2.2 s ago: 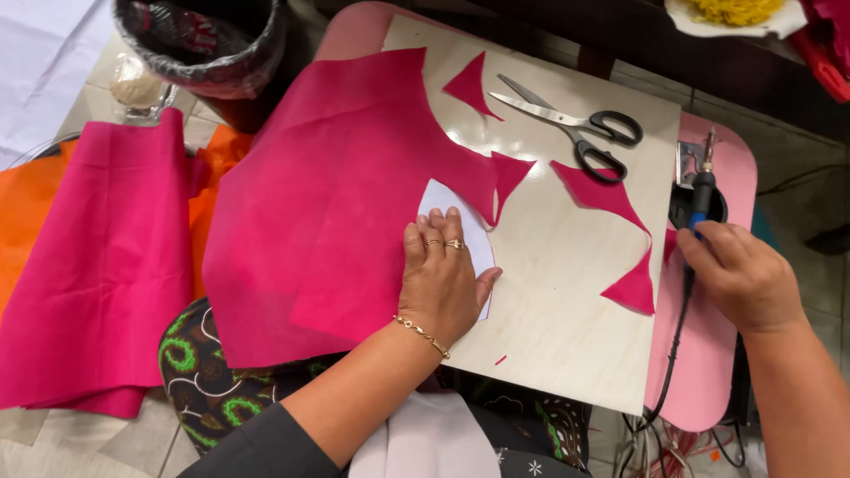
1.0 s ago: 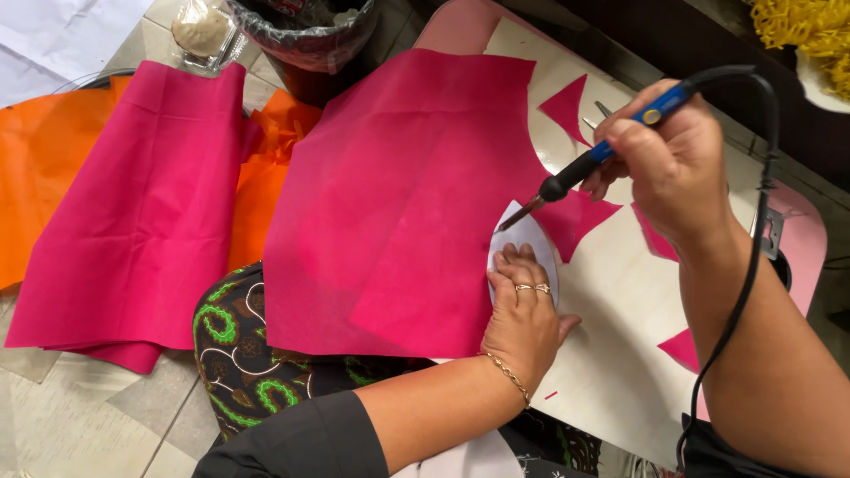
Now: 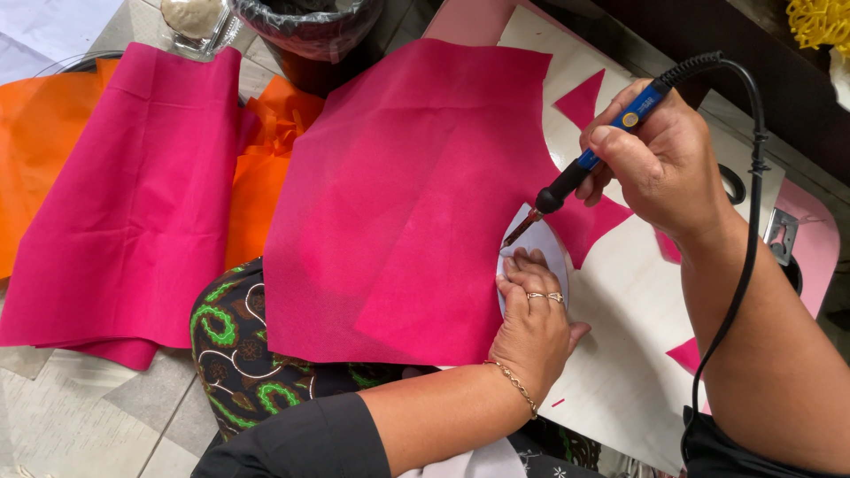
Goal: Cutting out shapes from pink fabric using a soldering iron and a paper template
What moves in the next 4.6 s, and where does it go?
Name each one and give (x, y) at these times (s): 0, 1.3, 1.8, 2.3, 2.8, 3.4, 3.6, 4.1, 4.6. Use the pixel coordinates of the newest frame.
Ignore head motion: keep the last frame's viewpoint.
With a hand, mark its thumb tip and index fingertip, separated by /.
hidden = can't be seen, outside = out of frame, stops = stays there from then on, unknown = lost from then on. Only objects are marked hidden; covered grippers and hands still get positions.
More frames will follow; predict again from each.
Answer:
blue and black soldering iron: (571, 178) (565, 162) (565, 154) (568, 148) (572, 145) (576, 137) (576, 139) (578, 138) (582, 134)
left hand: (588, 321)/(533, 257) (588, 322)/(535, 254) (586, 321)/(537, 254) (583, 321)/(537, 251) (582, 321)/(539, 249) (584, 320)/(542, 244) stops
right hand: (594, 135)/(600, 130) (584, 118)/(588, 119) (584, 110)/(586, 112) (586, 104)/(591, 108) (594, 100)/(597, 101) (599, 93)/(605, 95) (598, 93)/(607, 95) stops

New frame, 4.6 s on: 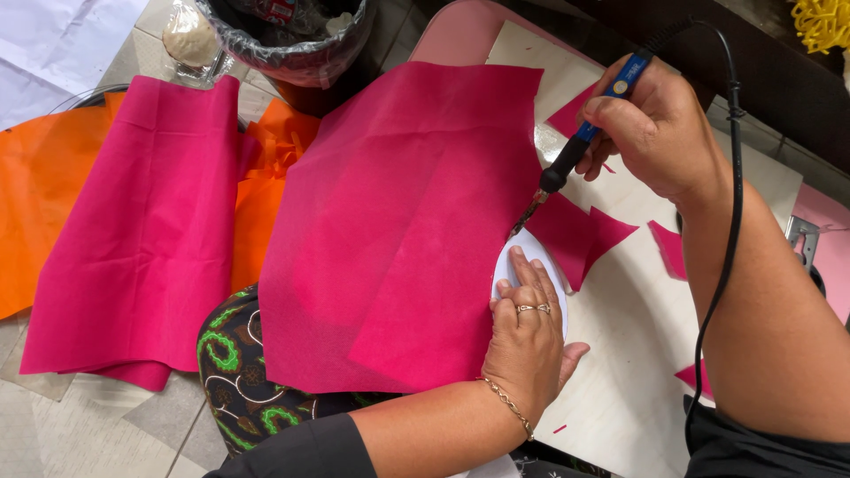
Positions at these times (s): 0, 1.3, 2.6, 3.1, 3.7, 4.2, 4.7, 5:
blue and black soldering iron: (570, 155) (583, 143) (591, 137) (593, 137) (609, 145) outside outside (826, 273)
left hand: (585, 342)/(536, 263) (600, 349)/(536, 261) (604, 333)/(538, 251) (601, 331)/(540, 249) (599, 329)/(538, 250) (574, 305)/(539, 248) (551, 295)/(533, 256) (518, 286)/(530, 258)
right hand: (590, 111)/(598, 112) (605, 95)/(612, 90) (617, 90)/(622, 90) (617, 91)/(623, 88) (636, 95)/(646, 99) outside outside/(813, 334) (836, 334)/(802, 323)

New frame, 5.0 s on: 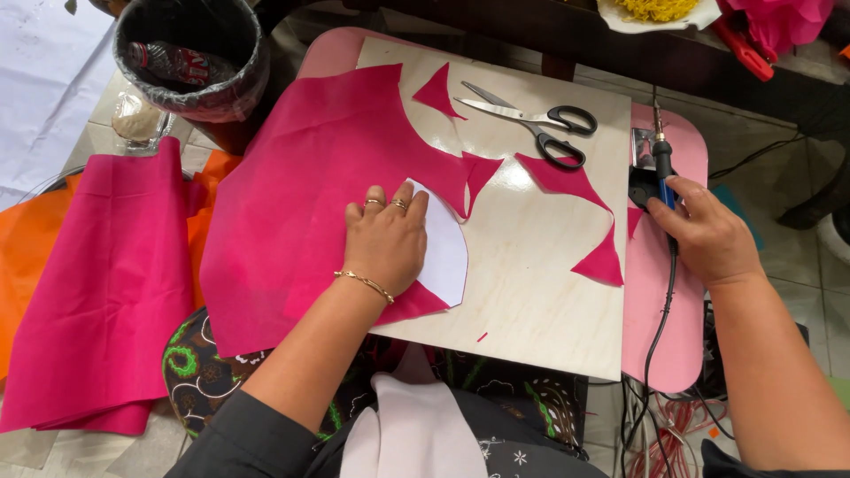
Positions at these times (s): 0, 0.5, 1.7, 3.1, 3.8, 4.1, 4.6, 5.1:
white petal-shaped paper template: (437, 243) (437, 243) (458, 255) (505, 277) (505, 277) (505, 277) (513, 334) (539, 232)
pink fabric sheet with curved cutouts: (316, 212) (316, 212) (316, 212) (316, 212) (316, 212) (316, 212) (319, 243) (348, 272)
pink fabric petal: hidden hidden (410, 246) (507, 249) outside outside stops
left hand: (412, 226)/(417, 202) (400, 226)/(413, 181) (371, 208)/(372, 166) (413, 258)/(416, 212) (417, 255)/(417, 202) (414, 253)/(390, 187) (425, 276)/(400, 223) (412, 275)/(395, 222)
right hand: (684, 208)/(654, 205) (621, 213)/(595, 197) (430, 300)/(441, 259) (562, 244)/(560, 244) outside (680, 73)/(668, 38) (543, 383)/(502, 356) (572, 303)/(571, 298)

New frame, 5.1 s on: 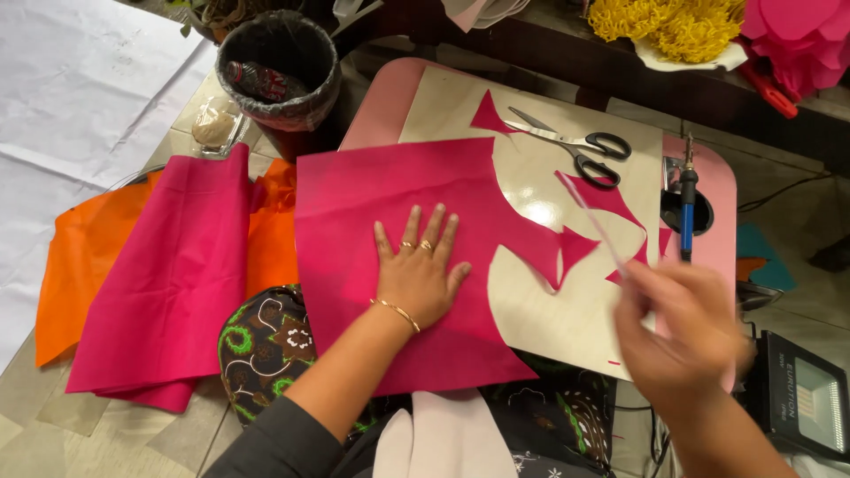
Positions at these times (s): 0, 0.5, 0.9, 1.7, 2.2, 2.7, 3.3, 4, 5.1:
white petal-shaped paper template: (594, 223) (467, 196) (474, 198) (486, 200) stops
left hand: (470, 263)/(455, 216) (462, 260)/(452, 230) (480, 215)/(462, 168) (499, 220)/(483, 169) (500, 221)/(491, 172) (504, 224)/(487, 176) (504, 232)/(497, 178) stops
right hand: (631, 273)/(632, 264) (493, 206)/(490, 188) (522, 252)/(520, 236) (542, 253)/(543, 229) (524, 257)/(518, 229) (508, 258)/(505, 235) (659, 218)/(636, 214) (700, 238)/(678, 231) unknown

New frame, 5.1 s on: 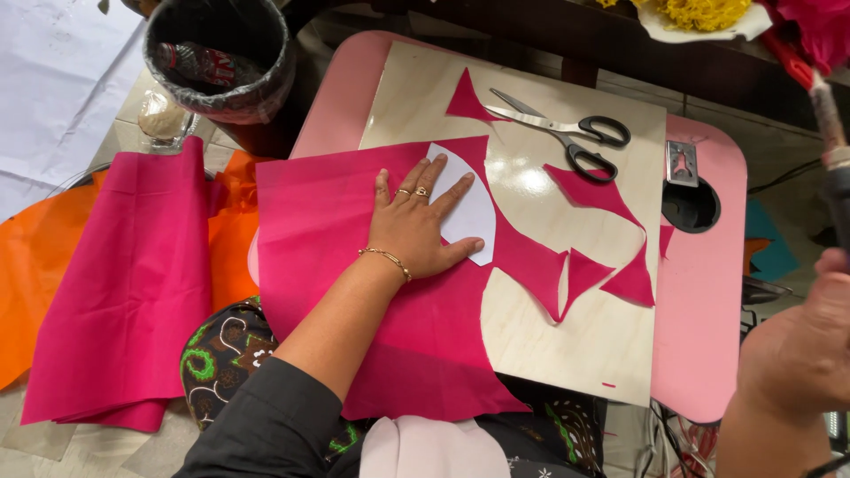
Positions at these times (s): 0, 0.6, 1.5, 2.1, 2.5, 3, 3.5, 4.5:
blue and black soldering iron: hidden (527, 163) (513, 157) (504, 157) (502, 157) (503, 160) (507, 161) (514, 161)
left hand: (482, 243)/(469, 174) (483, 243)/(449, 166) stops

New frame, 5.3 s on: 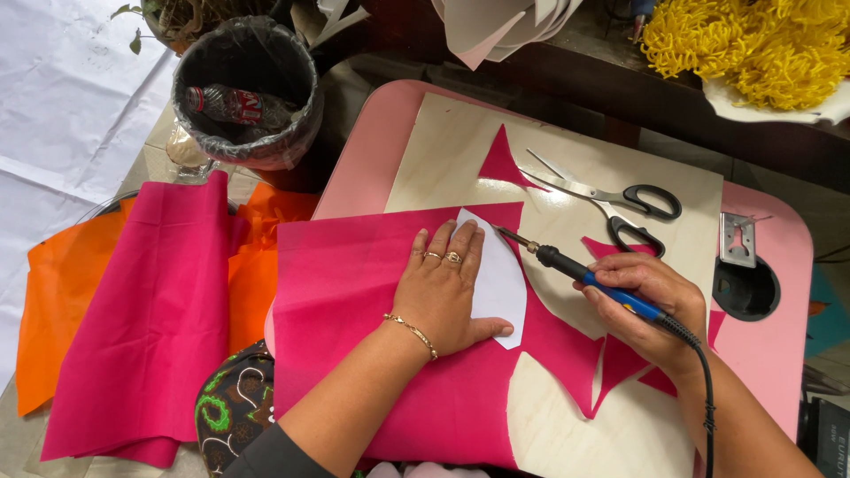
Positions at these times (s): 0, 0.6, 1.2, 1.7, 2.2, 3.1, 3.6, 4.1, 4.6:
blue and black soldering iron: (570, 267) (577, 283) (580, 292) (579, 301) (585, 314) (576, 337) (572, 350) (571, 362) (571, 369)
left hand: (512, 328)/(480, 228) (512, 328)/(480, 229) (513, 328)/(484, 232) (514, 331)/(493, 243) (513, 333)/(497, 246) (512, 334)/(508, 258) (512, 334)/(508, 259) (510, 332)/(508, 260) (509, 336)/(511, 275)
right hand: (587, 296)/(596, 281) (593, 310)/(604, 300) (591, 319)/(606, 310) (593, 328)/(600, 314) (597, 342)/(602, 331) (587, 374)/(592, 368) (581, 389)/(587, 384) (581, 403)/(585, 399) (578, 409)/(582, 407)

